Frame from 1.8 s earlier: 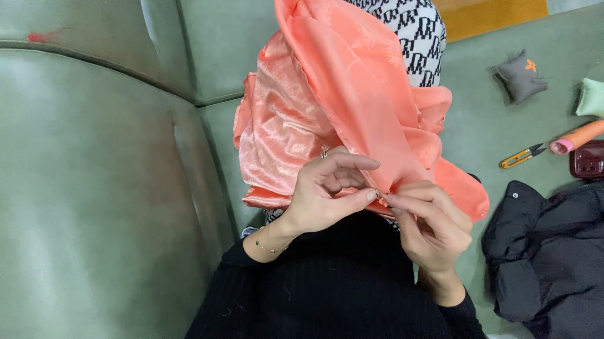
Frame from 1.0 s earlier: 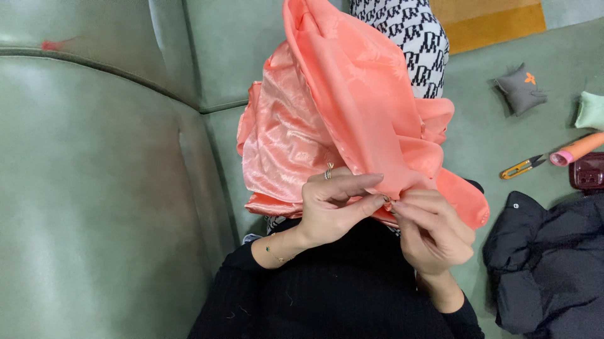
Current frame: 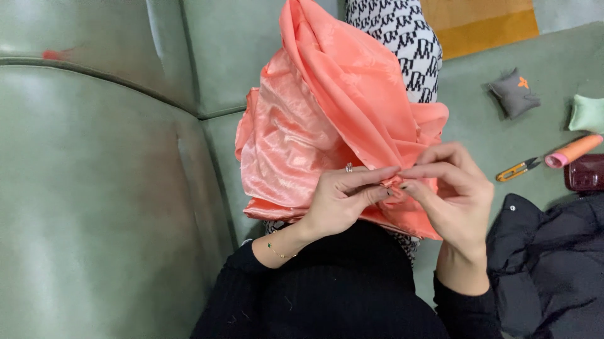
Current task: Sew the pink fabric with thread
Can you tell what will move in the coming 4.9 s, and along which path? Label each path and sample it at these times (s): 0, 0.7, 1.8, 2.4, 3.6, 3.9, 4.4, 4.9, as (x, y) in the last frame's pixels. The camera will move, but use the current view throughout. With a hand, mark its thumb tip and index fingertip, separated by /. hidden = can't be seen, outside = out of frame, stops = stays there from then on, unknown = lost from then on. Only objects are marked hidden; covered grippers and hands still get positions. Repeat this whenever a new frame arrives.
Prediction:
sewing needle with thread: (397, 182) hidden hidden (412, 191) (386, 190) (383, 191) (382, 192) (382, 196)
left hand: (388, 192)/(395, 169) (393, 203)/(398, 159) (388, 171)/(393, 161) (370, 169)/(358, 161) (381, 190)/(379, 166) (377, 191)/(377, 163) (377, 191)/(377, 165) (376, 195)/(377, 159)
right hand: (401, 180)/(407, 171) (482, 123)/(486, 131) (453, 190)/(451, 203) (415, 187)/(421, 191) (389, 194)/(393, 194) (397, 194)/(391, 197) (396, 201)/(390, 197) (390, 200)/(388, 203)

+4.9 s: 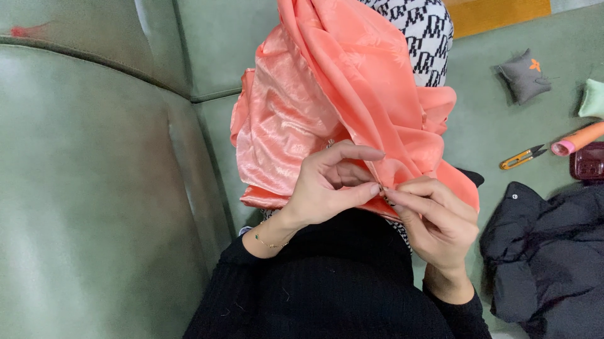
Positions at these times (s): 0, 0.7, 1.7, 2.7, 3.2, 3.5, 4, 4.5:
right hand: (392, 194)/(390, 197) (395, 184)/(392, 192) (397, 186)/(388, 184) (391, 196)/(385, 194) stops

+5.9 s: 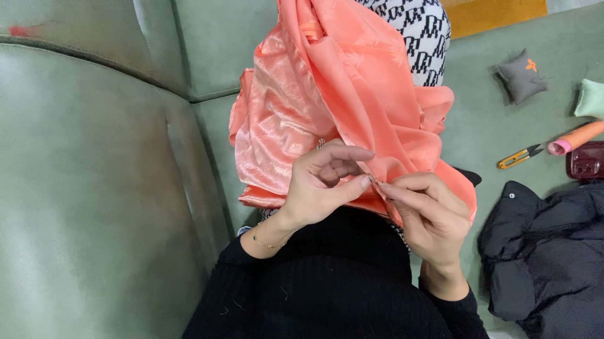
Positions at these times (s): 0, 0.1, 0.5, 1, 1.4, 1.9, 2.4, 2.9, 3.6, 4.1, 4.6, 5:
right hand: (391, 186)/(384, 187) (388, 189)/(383, 189) (394, 185)/(387, 190) (384, 188)/(382, 192) (391, 188)/(384, 189) (385, 189)/(382, 190) (388, 181)/(383, 190) (389, 183)/(385, 190) (394, 176)/(385, 182) (394, 178)/(384, 181) (388, 178)/(383, 185) (385, 174)/(381, 187)

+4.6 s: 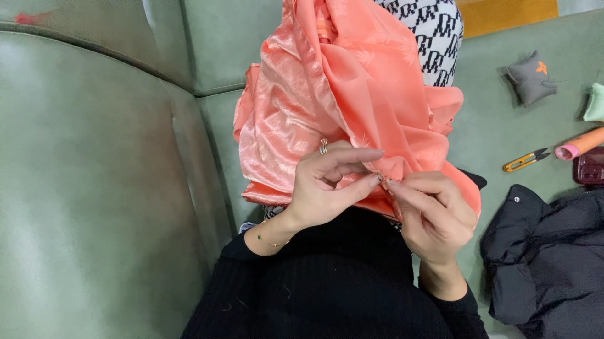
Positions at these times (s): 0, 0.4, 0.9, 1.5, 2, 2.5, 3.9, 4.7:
pink satin fabric: (345, 105) (346, 105) (344, 103) (351, 108) (354, 109) (358, 111) (351, 111) (411, 122)
sewing needle with thread: (384, 180) (386, 183) (396, 161) (487, 88) (553, 30) (573, 22) hidden hidden
left hand: (377, 181)/(376, 151) (378, 186)/(382, 153) (392, 170)/(393, 141) (396, 166)/(406, 131) (398, 178)/(409, 149) (406, 171)/(409, 160) (336, 81)/(324, 104) outside
right hand: (395, 177)/(389, 184) (393, 173)/(388, 186) (404, 152)/(410, 156) (484, 92)/(488, 99) (561, 24)/(558, 40) (587, 17)/(589, 29) (387, 230)/(405, 234) outside/(593, 251)

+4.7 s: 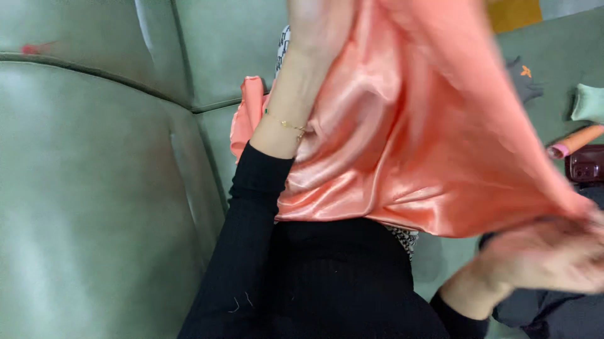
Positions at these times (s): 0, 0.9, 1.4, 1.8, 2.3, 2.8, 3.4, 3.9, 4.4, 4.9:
pink satin fabric: (401, 122) (359, 115) stops
sewing needle with thread: hidden (433, 207) (407, 186) (406, 185) (404, 183) (399, 186) stops
left hand: outside (403, 182)/(402, 156) (397, 182)/(399, 166) (397, 186)/(400, 162) (396, 183)/(398, 157) (394, 185)/(395, 160) (391, 187)/(393, 160) (391, 191)/(397, 160) (391, 190)/(394, 163) (391, 190)/(395, 151)
right hand: outside/(578, 246) (447, 207)/(453, 211) (419, 190)/(420, 186) (418, 191)/(417, 187) (407, 186)/(410, 186) (408, 187)/(407, 190) (404, 196)/(401, 192) (414, 192)/(403, 194) (399, 195)/(400, 198) (405, 192)/(405, 191)

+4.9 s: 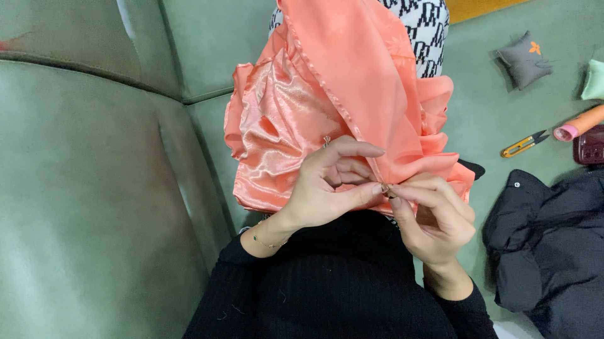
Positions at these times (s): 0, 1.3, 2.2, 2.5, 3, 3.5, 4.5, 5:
left hand: (378, 188)/(379, 147) (375, 186)/(376, 149) (372, 182)/(373, 151) stops

